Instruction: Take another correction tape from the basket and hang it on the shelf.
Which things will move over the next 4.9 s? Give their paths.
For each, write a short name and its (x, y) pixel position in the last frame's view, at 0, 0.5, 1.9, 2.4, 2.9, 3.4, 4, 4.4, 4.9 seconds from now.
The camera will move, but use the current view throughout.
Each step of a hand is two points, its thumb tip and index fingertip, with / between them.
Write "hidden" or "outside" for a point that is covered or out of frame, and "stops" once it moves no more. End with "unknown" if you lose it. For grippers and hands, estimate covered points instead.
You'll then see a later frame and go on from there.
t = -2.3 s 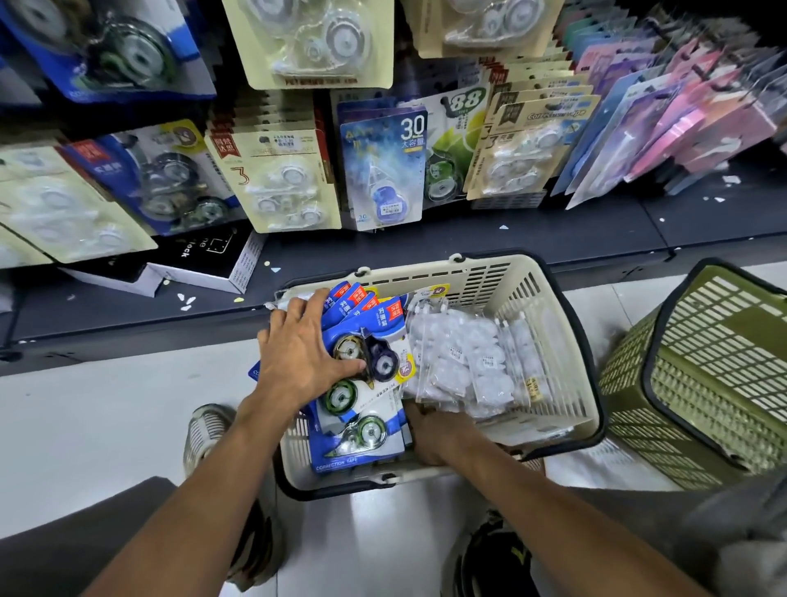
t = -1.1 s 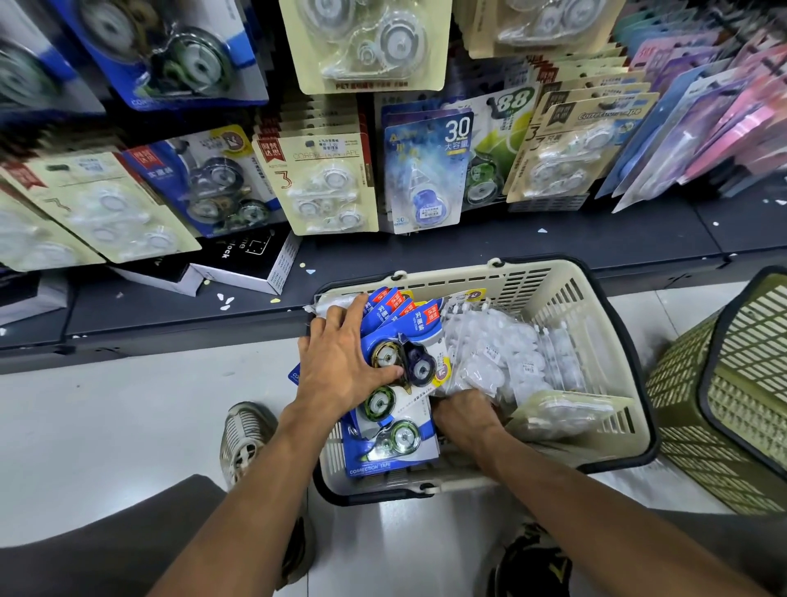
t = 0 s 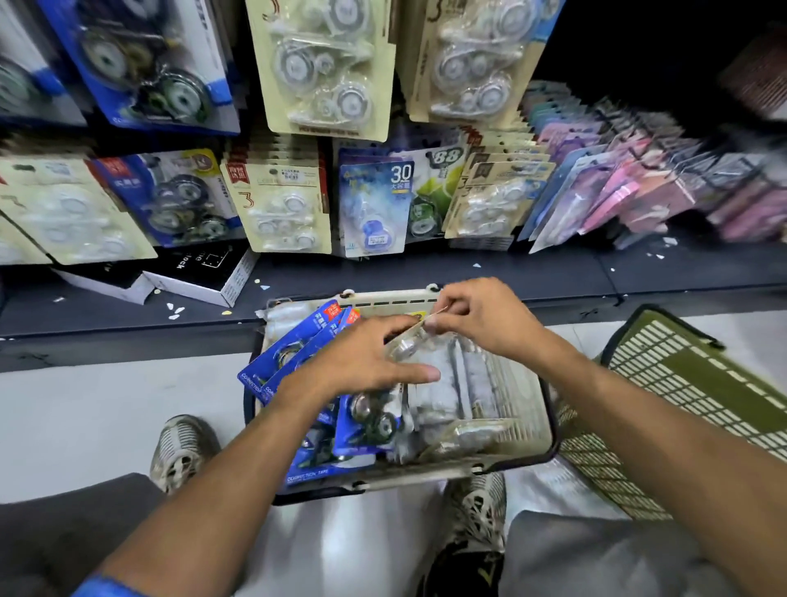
cream correction tape pack: (412, 341) (393, 338) (349, 149) (333, 107) (317, 37) (355, 37) (482, 22) (501, 50) (529, 26)
cream correction tape pack: (467, 437) (467, 437) outside outside outside outside hidden hidden hidden
left hand: (430, 365)/(420, 334) (388, 345)/(388, 330) (341, 153)/(336, 128) (330, 113)/(328, 86) (317, 52)/(309, 20) (352, 45)/(345, 19) (385, 87)/(374, 77) (379, 114)/(375, 99) (396, 119)/(389, 108)
right hand: (424, 322)/(435, 321) (497, 411)/(487, 409) (579, 114)/(577, 94) (539, 102)/(545, 88) (513, 99)/(518, 107) (476, 105)/(476, 122) (511, 59)/(521, 45) (534, 65)/(548, 43) (566, 38)/(589, 17)

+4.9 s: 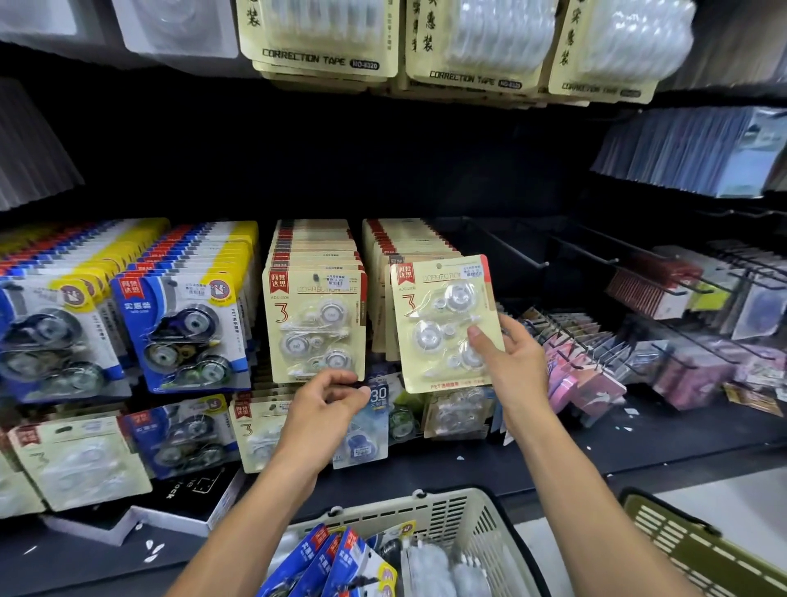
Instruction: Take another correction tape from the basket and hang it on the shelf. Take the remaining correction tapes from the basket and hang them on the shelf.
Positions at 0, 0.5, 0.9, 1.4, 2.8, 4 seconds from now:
cream correction tape pack: (446, 322) (458, 323) (440, 327) (445, 273) stops
blue correction tape pack: (363, 570) (363, 570) (363, 570) (363, 570) (405, 477) (558, 309)
blue correction tape pack: hidden hidden hidden hidden (361, 489) (468, 333)
blue correction tape pack: hidden hidden hidden hidden (339, 478) (398, 337)
blue correction tape pack: hidden hidden hidden hidden (323, 462) (375, 339)
left hand: (366, 387)/(361, 378) (389, 411)/(339, 339) (385, 416)/(337, 343) (332, 512)/(308, 461) (367, 515)/(355, 471) (419, 363)/(410, 345)
right hand: (471, 327)/(483, 311) (483, 323)/(492, 313) (468, 333)/(477, 313) (412, 440)/(417, 416) (425, 476)/(441, 485) (584, 333)/(596, 325)

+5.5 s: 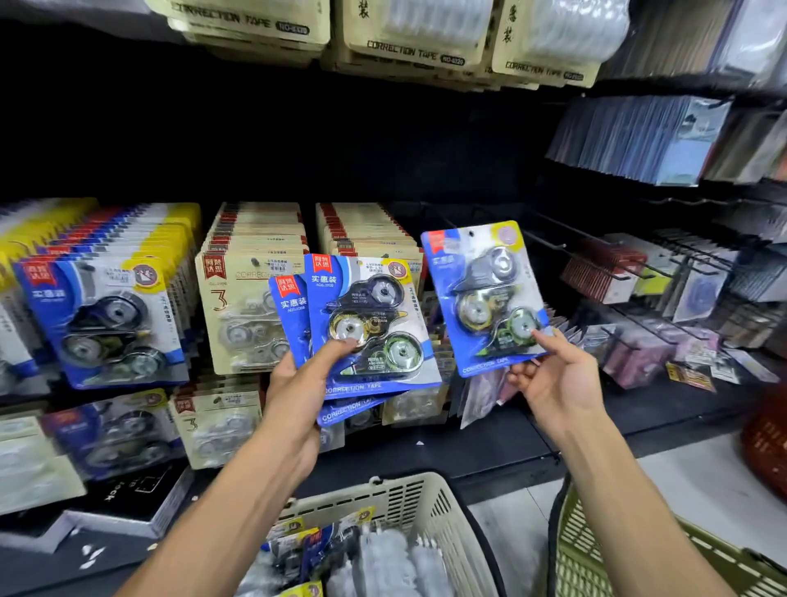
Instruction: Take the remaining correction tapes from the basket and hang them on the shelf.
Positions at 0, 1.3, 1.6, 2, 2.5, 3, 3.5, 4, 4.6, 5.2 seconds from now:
blue correction tape pack: (487, 297) (491, 296) (443, 287) (443, 287) (443, 287) (443, 287) hidden hidden hidden hidden
blue correction tape pack: (373, 325) (384, 328) (394, 333) (455, 303) (506, 300) (492, 297) (456, 291) stops
blue correction tape pack: (293, 330) (308, 332) (317, 331) (358, 344) (355, 348) (360, 350) (365, 339) (461, 299) (510, 303) (503, 296)
left hand: (354, 343)/(346, 328) (367, 352)/(361, 340) (382, 357)/(371, 341) (355, 339)/(356, 338) (347, 337)/(348, 334) (354, 339)/(356, 336) (346, 347)/(350, 327) (399, 390)/(362, 322) (408, 393)/(368, 313) (396, 399)/(362, 323)
right hand: (530, 335)/(527, 329) (503, 344)/(520, 321) (446, 354)/(438, 356) (499, 324)/(497, 327) (545, 315)/(554, 321) (515, 317)/(517, 309) (451, 331)/(444, 332) (506, 340)/(501, 335) (544, 335)/(542, 340) (530, 337)/(535, 350)

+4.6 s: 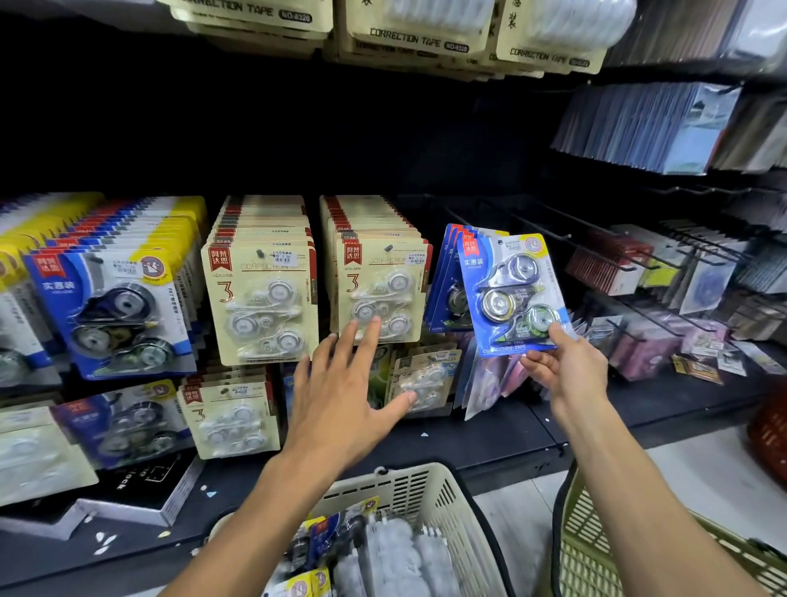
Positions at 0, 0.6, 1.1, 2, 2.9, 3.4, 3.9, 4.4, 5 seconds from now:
blue correction tape pack: (514, 294) (507, 287) (491, 270) stops
blue correction tape pack: hidden hidden outside outside (271, 557) (223, 533) (187, 547) (170, 554) (200, 529)
left hand: (412, 383)/(373, 303) (401, 389)/(366, 313) (309, 492)/(282, 439) outside/(235, 561) (280, 572)/(258, 535) (231, 547)/(205, 517) (199, 562)/(168, 536) (188, 568)/(157, 542) (223, 538)/(192, 517)
right hand: (549, 325)/(547, 331) (535, 328)/(539, 341) (419, 417)/(425, 410) outside (305, 540)/(294, 544) outside outside outside outside/(339, 579)

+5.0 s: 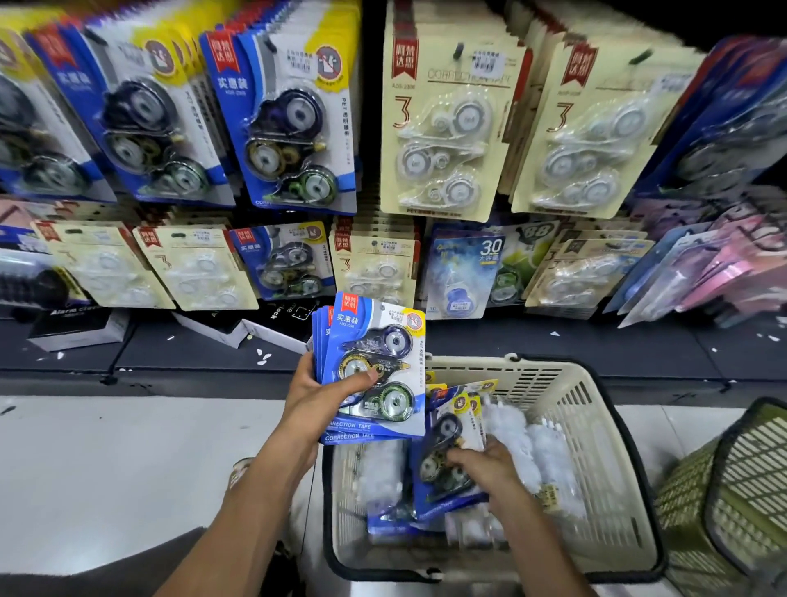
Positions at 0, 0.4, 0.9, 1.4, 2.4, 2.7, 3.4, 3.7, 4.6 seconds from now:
blue correction tape pack: (450, 455) (667, 329) outside outside outside outside outside stops
blue correction tape pack: hidden hidden (650, 202) (618, 155) (719, 184) (700, 175) (786, 110) outside outside
blue correction tape pack: (374, 364) (497, 337) (639, 177) hidden hidden hidden (706, 140) (699, 154) (697, 156)
left hand: (379, 378)/(349, 353) (493, 339)/(450, 320) (645, 181)/(574, 191) (640, 209)/(588, 187) (703, 237)/(633, 196) (689, 223)/(614, 184) (697, 175)/(637, 170) (672, 183)/(605, 176) (672, 186)/(602, 173)
right hand: (453, 453)/(464, 438) (652, 353)/(670, 322) outside (785, 173)/(751, 176) outside outside outside outside outside

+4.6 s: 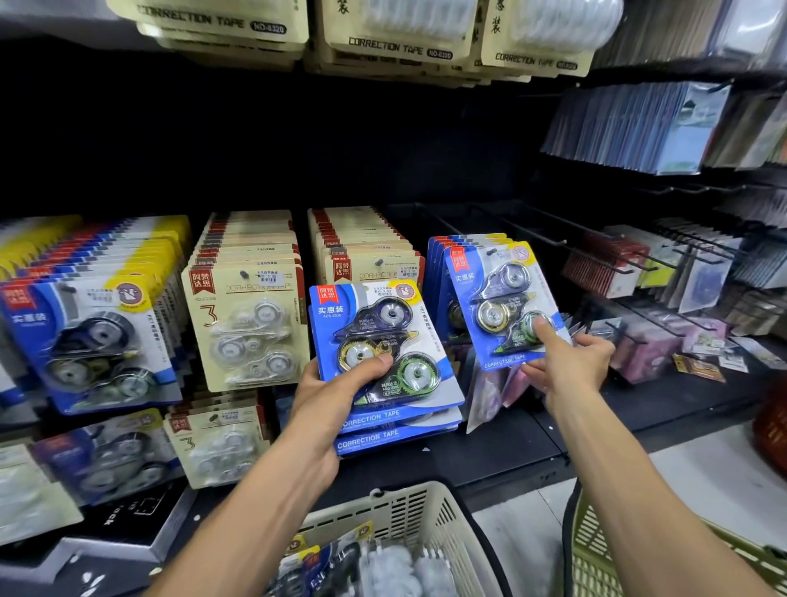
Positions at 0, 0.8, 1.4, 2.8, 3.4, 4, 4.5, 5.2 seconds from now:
blue correction tape pack: (507, 304) (502, 275) (502, 275) hidden hidden hidden hidden hidden
blue correction tape pack: (385, 351) (439, 304) (510, 300) (471, 287) (441, 286) stops
blue correction tape pack: hidden (379, 373) (379, 364) (361, 360) (356, 358) (518, 296) (511, 308) (507, 302)
left hand: (394, 361)/(364, 347) (395, 351)/(372, 335) (386, 356)/(358, 339) (365, 352)/(341, 337) (348, 335)/(331, 332) (348, 328)/(342, 329) (361, 330)/(356, 329) (352, 329)/(347, 328)
right hand: (533, 318)/(567, 336) (476, 324)/(479, 330) (535, 324)/(539, 324) (489, 325)/(497, 332) (406, 361)/(403, 347) (550, 316)/(550, 314) (550, 320)/(553, 318) (544, 314)/(553, 328)

